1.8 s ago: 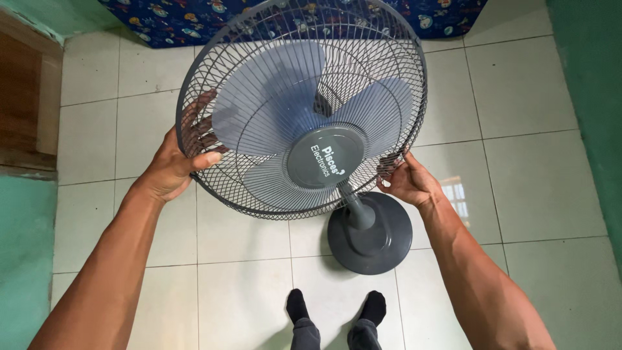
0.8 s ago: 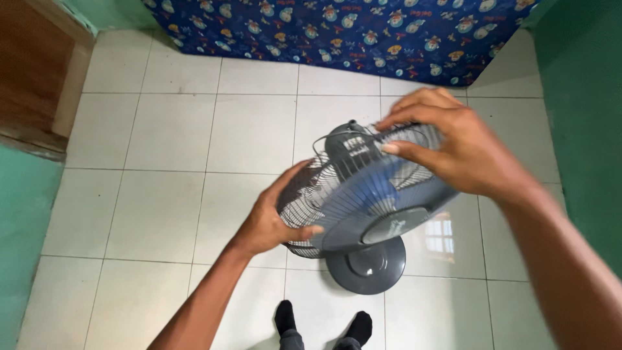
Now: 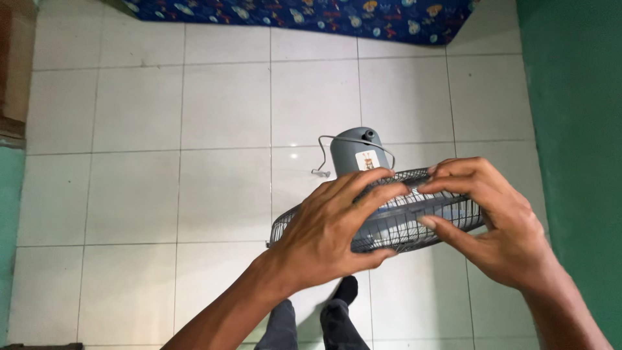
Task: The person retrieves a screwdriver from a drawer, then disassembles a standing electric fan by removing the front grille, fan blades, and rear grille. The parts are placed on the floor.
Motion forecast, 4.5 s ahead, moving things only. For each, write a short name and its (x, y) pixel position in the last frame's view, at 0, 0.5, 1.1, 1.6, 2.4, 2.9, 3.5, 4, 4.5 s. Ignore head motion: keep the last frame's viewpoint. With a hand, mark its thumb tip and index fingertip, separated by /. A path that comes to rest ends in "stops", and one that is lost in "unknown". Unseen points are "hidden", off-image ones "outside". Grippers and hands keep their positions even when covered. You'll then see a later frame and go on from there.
gray standing fan with blue blades: (369, 190) (358, 200) (357, 198) (360, 195) (365, 190) (386, 194) (367, 176) (366, 169) (371, 167)
round wire front grille with logo: (389, 233) (386, 260) (386, 261) (390, 262) (398, 261) (408, 249) (372, 239) (372, 242) (376, 236)
left hand: (392, 263)/(402, 188) (393, 292)/(402, 238) (404, 266)/(397, 244) (403, 272)/(401, 246) (405, 272)/(404, 233) (402, 252)/(437, 227) (442, 234)/(443, 172) (437, 229)/(426, 170) (431, 229)/(419, 173)
right hand: (423, 224)/(426, 191) (423, 251)/(429, 235) (417, 261)/(427, 241) (420, 265)/(424, 246) (416, 260)/(421, 238) (426, 237)/(450, 182) (441, 195)/(438, 165) (446, 192)/(441, 180) (466, 195)/(445, 187)

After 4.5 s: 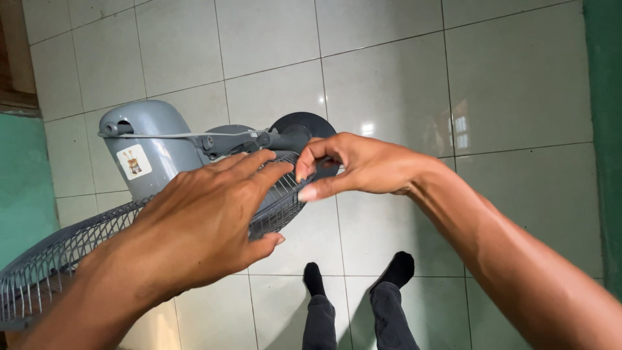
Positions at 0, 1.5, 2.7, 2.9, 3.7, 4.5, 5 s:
gray standing fan with blue blades: (170, 170) (169, 179) (189, 222) (182, 228) (182, 222) (180, 217) (179, 215)
round wire front grille with logo: (160, 258) (160, 250) (230, 270) (216, 266) (214, 263) stops
left hand: (271, 240)/(275, 167) (281, 220)/(289, 165) (162, 270)/(144, 232) (156, 262)/(161, 239) (168, 248)/(170, 253) (152, 234)/(167, 235) (148, 232)/(165, 230)
right hand: (305, 201)/(302, 186) (309, 187)/(314, 179) (179, 300)/(137, 261) (188, 297)/(153, 257) (200, 295)/(170, 254) (188, 292)/(165, 248) (182, 292)/(151, 255)

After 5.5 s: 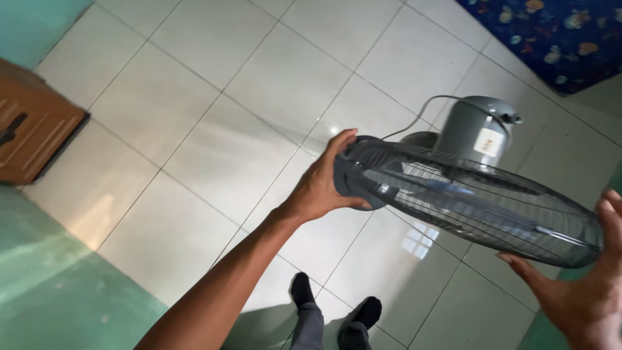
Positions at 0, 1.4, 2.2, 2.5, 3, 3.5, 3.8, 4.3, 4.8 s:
gray standing fan with blue blades: (462, 170) (461, 82) (444, 58) (444, 60) (445, 56) (454, 62) (451, 61) (458, 66) (454, 67)
round wire front grille with logo: (466, 216) (460, 88) (433, 65) (429, 62) (424, 59) (437, 67) (432, 68) (436, 74) (432, 75)
left hand: (371, 209)/(355, 129) (388, 65)/(379, 13) (373, 34)/outside (363, 34)/outside (365, 22)/outside (375, 27)/outside (372, 25)/outside (380, 23)/outside (372, 25)/outside
right hand: (505, 254)/(597, 205) (545, 115)/(573, 115) (459, 140)/(444, 127) (494, 124)/(488, 112) (509, 113)/(486, 128) (516, 119)/(486, 124) (511, 124)/(486, 130) (527, 130)/(481, 121) (519, 137)/(488, 138)

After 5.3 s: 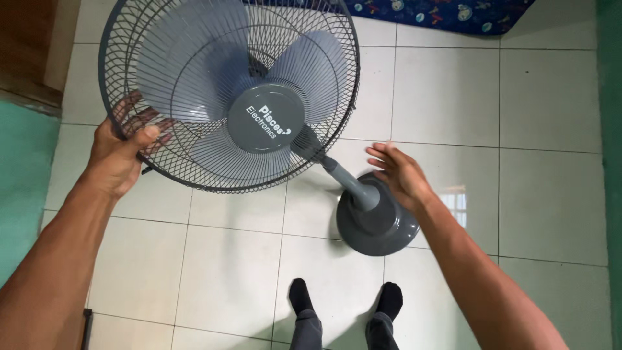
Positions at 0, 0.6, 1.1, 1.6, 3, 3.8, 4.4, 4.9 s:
gray standing fan with blue blades: (272, 97) (274, 104) (293, 103) (293, 103) (322, 105) (333, 107) (347, 120) (327, 148)
round wire front grille with logo: (256, 109) (264, 116) (285, 115) (290, 113) (323, 115) (340, 125) (352, 135) (337, 161)
left hand: (159, 129)/(141, 97) (165, 140)/(151, 106) (190, 136)/(176, 103) (191, 135)/(176, 101) (209, 127)/(198, 88) (226, 140)/(214, 94) (243, 150)/(231, 95) (245, 174)/(231, 114)
right hand: (391, 145)/(373, 148) (376, 106)/(359, 116) (388, 96)/(375, 109) (387, 135)/(364, 133) (320, 182)/(303, 197) (321, 196)/(326, 203) (327, 203)/(326, 205) (450, 141)/(452, 125)

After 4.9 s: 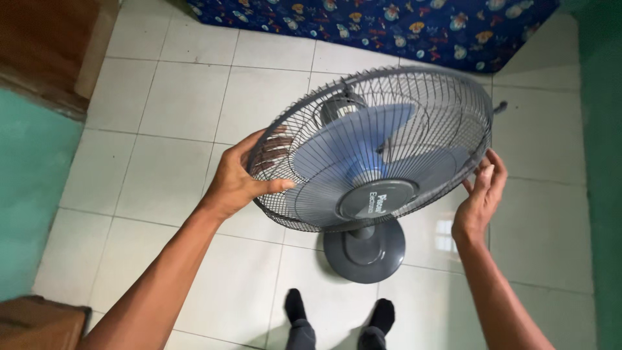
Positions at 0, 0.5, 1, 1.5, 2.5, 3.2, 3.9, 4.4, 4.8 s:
gray standing fan with blue blades: (367, 170) (345, 174) (342, 186) (360, 204) (375, 200) (373, 220) stops
round wire front grille with logo: (375, 183) (370, 185) (368, 184) (359, 183) (368, 193) (369, 195) (367, 197) (365, 210) (367, 221)
left hand: (294, 189)/(284, 132) (296, 201)/(278, 142) (302, 198)/(258, 152) (292, 197)/(222, 180) (264, 229)/(245, 222) (270, 238)/(252, 231) (256, 246)/(249, 233) (259, 267)/(254, 253) (262, 281)/(256, 263)
right hand: (487, 174)/(489, 158) (454, 160)/(462, 144) (459, 159)/(464, 138) (468, 149)/(456, 129) (484, 147)/(437, 152) (479, 145)/(435, 154) (479, 148)/(441, 156) (468, 155)/(435, 165) (466, 167)/(427, 168)

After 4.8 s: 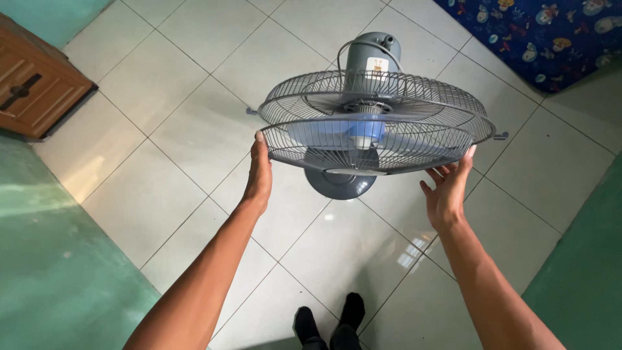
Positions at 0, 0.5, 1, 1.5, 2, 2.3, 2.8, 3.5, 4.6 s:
round wire front grille with logo: (362, 154) (327, 171) (104, 160) outside outside outside outside (193, 29) outside
left hand: (258, 137)/(259, 135) (213, 174)/(218, 168) outside unknown
right hand: (469, 155)/(440, 153) (435, 172)/(413, 164) (254, 112)/(272, 101) unknown

